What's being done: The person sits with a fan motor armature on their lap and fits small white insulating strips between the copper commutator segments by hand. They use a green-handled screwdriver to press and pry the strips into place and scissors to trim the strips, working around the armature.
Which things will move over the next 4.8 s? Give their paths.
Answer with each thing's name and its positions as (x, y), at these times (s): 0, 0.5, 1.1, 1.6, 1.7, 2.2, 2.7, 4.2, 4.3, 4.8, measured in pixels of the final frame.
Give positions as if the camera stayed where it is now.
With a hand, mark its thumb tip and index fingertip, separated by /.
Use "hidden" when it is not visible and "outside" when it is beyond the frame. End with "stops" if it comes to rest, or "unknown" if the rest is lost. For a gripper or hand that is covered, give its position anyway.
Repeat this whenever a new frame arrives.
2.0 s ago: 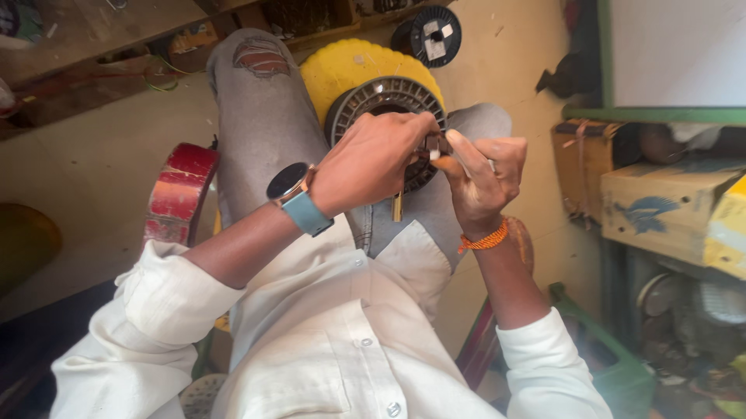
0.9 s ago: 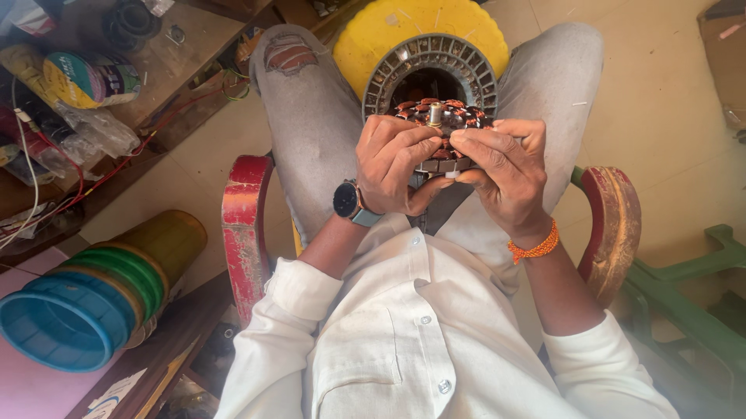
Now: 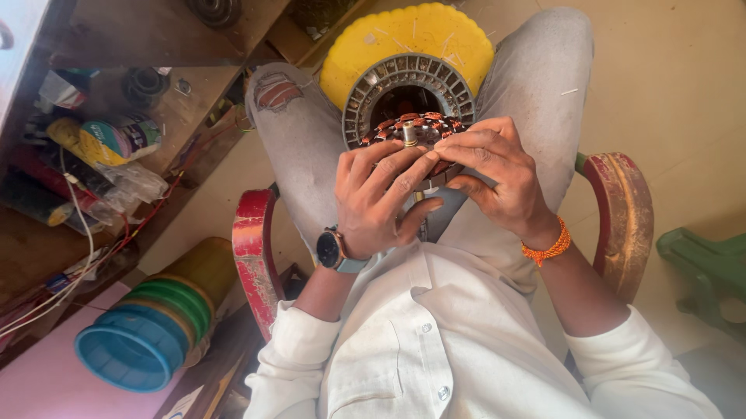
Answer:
left hand: (440, 196)/(432, 152) (439, 198)/(430, 161) (423, 203)/(422, 157) (425, 196)/(405, 157) (428, 192)/(406, 159) (438, 183)/(405, 158) (436, 175)/(409, 157) (421, 181)/(411, 151) (422, 179)/(410, 153) (426, 178)/(412, 156)
right hand: (444, 187)/(442, 151) (439, 190)/(438, 152) (424, 181)/(433, 144) (430, 192)/(434, 146) (429, 190)/(434, 143) (429, 184)/(436, 137) (431, 179)/(439, 139) (479, 145)/(465, 114) stops

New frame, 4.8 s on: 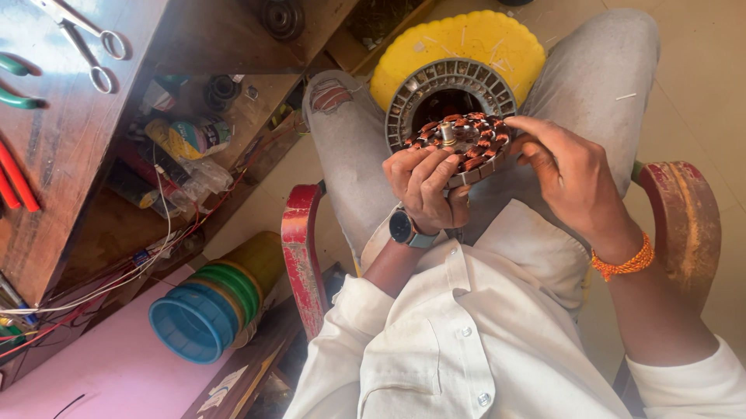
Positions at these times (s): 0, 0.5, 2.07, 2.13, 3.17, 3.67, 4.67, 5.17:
copper-wound fan motor armature: (456, 149) (464, 145) (464, 105) (460, 106) stops
green-handled screwdriver: hidden hidden hidden outside (513, 55) (431, 63) (516, 94) (527, 83)
left hand: (466, 179)/(454, 157) (466, 179)/(452, 151) (475, 112)/(462, 64) (472, 109)/(459, 61) (459, 111)/(449, 65) (462, 109)/(448, 67) (473, 117)/(452, 83) (470, 116)/(450, 81)

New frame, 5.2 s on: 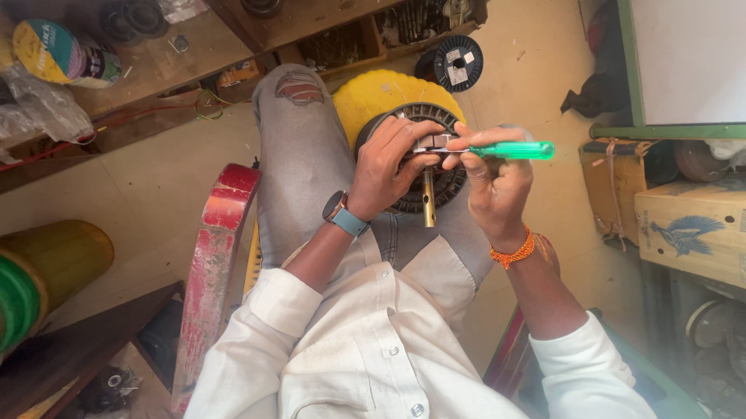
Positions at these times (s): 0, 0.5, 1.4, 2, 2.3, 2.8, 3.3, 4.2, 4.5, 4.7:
copper-wound fan motor armature: (430, 150) (430, 148) (426, 154) (431, 147) (427, 157) (428, 187) stops
green-handled screwdriver: (492, 150) (529, 139) (514, 153) (500, 177) (498, 181) (534, 221) (516, 229) (514, 227) (512, 212) (510, 220)
left hand: (437, 160)/(435, 128) (437, 160)/(433, 127) (438, 171)/(436, 132) (445, 156)/(447, 126) (442, 169)/(445, 136) (437, 217)/(449, 178) (437, 233)/(457, 190) stops
right hand: (466, 155)/(476, 139) (514, 145)/(518, 127) (497, 158)/(501, 139) (471, 172)/(490, 160) (472, 177)/(488, 167) (505, 219)/(512, 204) (484, 219)/(498, 216) (477, 215)/(491, 210) (473, 206)/(485, 197) (474, 209)/(485, 203)

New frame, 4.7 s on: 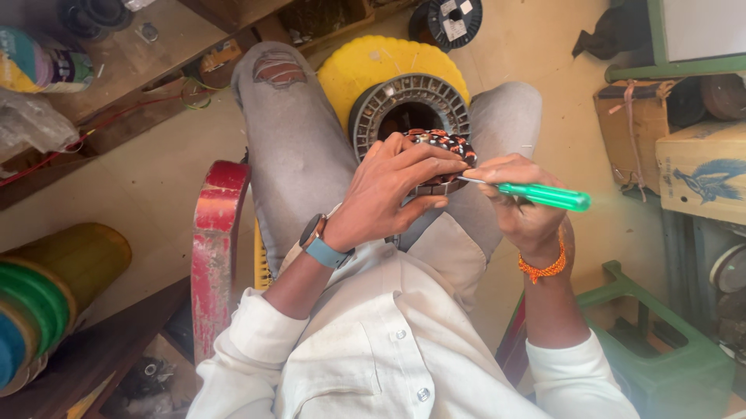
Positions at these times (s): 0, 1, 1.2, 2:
green-handled screwdriver: (519, 190) (518, 183) (534, 211) (505, 188)
right hand: (478, 181)/(491, 174) (477, 179)/(488, 167) (488, 198)/(507, 187) (461, 182)/(471, 172)

